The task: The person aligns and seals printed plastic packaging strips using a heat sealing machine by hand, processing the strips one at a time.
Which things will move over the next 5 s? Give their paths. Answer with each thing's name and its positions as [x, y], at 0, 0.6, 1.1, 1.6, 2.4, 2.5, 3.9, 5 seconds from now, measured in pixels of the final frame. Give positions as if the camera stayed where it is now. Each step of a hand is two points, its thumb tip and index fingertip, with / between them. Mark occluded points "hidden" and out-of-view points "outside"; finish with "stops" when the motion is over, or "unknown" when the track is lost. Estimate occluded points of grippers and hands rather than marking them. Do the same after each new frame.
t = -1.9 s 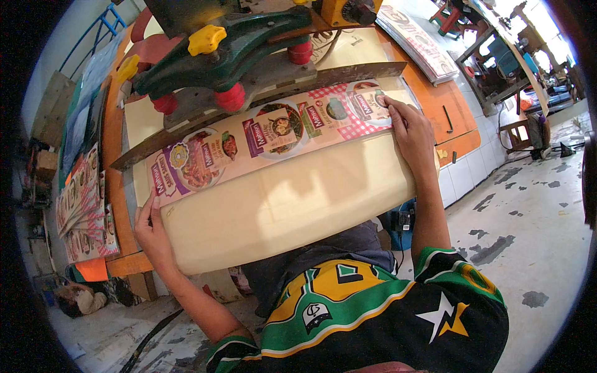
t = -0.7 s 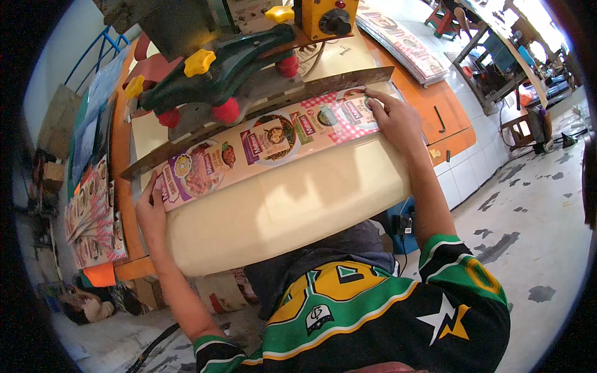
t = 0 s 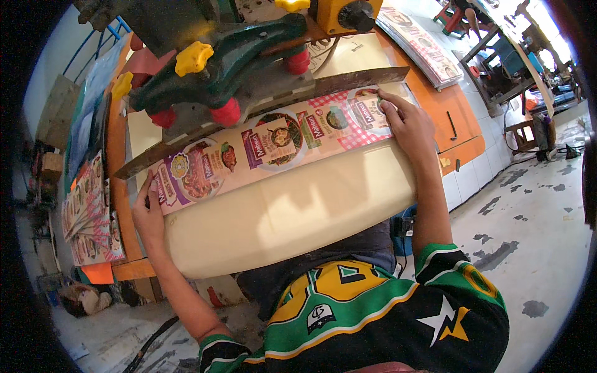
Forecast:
left hand: [152, 185]/[150, 171] [153, 184]/[150, 172] [152, 188]/[149, 176] [151, 187]/[148, 175] [150, 188]/[147, 178] [151, 188]/[147, 177] [142, 192]/[148, 190] [125, 205]/[123, 194]
right hand: [386, 104]/[384, 97] [387, 104]/[385, 96] [391, 104]/[388, 94] [392, 103]/[395, 85] [394, 103]/[395, 87] [395, 103]/[396, 87] [431, 106]/[428, 73] [437, 105]/[423, 98]

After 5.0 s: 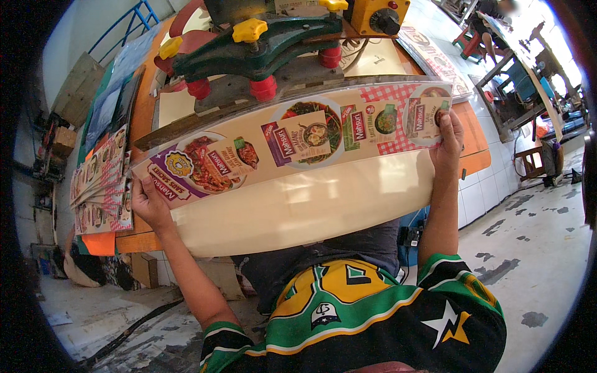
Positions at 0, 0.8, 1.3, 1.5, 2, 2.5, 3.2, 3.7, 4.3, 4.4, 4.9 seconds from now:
printed plastic packaging strip: [297, 137] [293, 136] [289, 137] [280, 138] [281, 144] [282, 141] [278, 138] [282, 140] stops
left hand: [145, 177]/[143, 167] [141, 177]/[148, 176] [140, 177]/[147, 175] [131, 183]/[139, 182] [131, 181]/[142, 181] [125, 186]/[136, 179] [131, 176]/[142, 172] [130, 179]/[132, 172] [126, 184]/[131, 177] stops
right hand: [446, 116]/[434, 109] [439, 116]/[427, 110] [422, 120]/[413, 118] [416, 119]/[410, 120] [415, 118]/[409, 110] [406, 116]/[405, 115] [408, 115]/[408, 118] [410, 117]/[409, 116] stops

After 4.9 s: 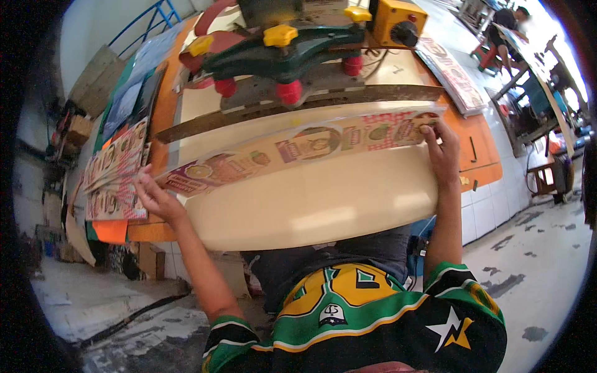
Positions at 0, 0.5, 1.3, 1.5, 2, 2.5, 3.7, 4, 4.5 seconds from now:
printed plastic packaging strip: [302, 145] [301, 148] [291, 148] [277, 154] [282, 177] [275, 188] [275, 188] [274, 187] [268, 183]
left hand: [142, 177]/[148, 168] [139, 183]/[141, 172] [140, 175]/[144, 168] [136, 172]/[140, 167] [341, 178]/[329, 145] [412, 182]/[404, 170] [400, 188]/[404, 178] [402, 185]/[408, 174] [403, 173]/[408, 162]
right hand: [423, 126]/[424, 123] [422, 124]/[424, 128] [413, 131]/[414, 123] [401, 145]/[399, 135] [376, 177]/[370, 168] [378, 187]/[373, 179] [376, 190]/[375, 179] [376, 191]/[373, 175] [374, 187]/[370, 171]

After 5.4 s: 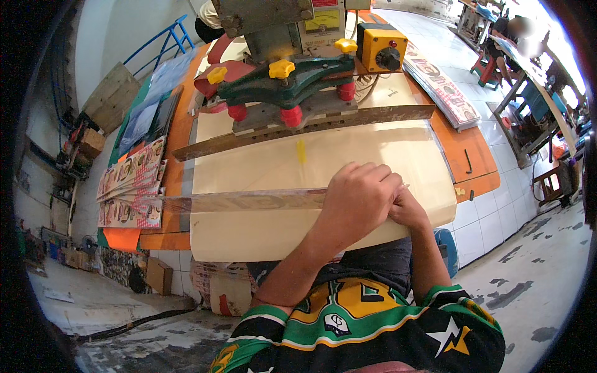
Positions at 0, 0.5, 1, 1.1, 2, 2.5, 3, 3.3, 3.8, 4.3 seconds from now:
printed plastic packaging strip: [280, 200] [280, 201] [282, 201] [281, 201] [275, 195] [330, 204] [384, 177] [368, 172] [371, 165] [351, 176]
left hand: [394, 193]/[394, 186] [397, 195]/[401, 183] [400, 196]/[403, 185] [401, 195]/[403, 185] [364, 184]/[377, 192] [109, 213]/[114, 207] [102, 221]/[105, 212] [130, 200]/[109, 196] [209, 196]/[210, 194] [199, 177]/[211, 166]
right hand: [375, 204]/[371, 193] [375, 205]/[374, 192] [376, 205]/[377, 185] [376, 205]/[379, 187] [372, 215]/[365, 204] [436, 199]/[424, 188] [499, 173]/[493, 158] [486, 163]/[479, 150] [477, 164]/[472, 154] [475, 168]/[470, 157]

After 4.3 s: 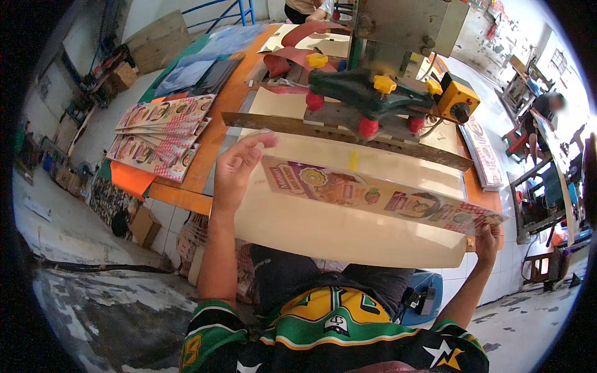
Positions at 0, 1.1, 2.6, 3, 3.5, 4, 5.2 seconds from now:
printed plastic packaging strip: [394, 198] [383, 196] [348, 201] [389, 205] [366, 183] [368, 187] [367, 192]
left hand: [261, 148]/[273, 141] [253, 155]/[250, 153] [173, 145]/[182, 144] [165, 148]/[174, 148] [234, 161]/[229, 144] [222, 145]/[233, 140] [212, 154]/[214, 153]
right hand: [487, 226]/[486, 216] [467, 222]/[469, 213] [436, 241]/[433, 225] [467, 241]/[471, 232] [451, 213]/[451, 205] [450, 218]/[448, 208] [453, 218]/[447, 210]

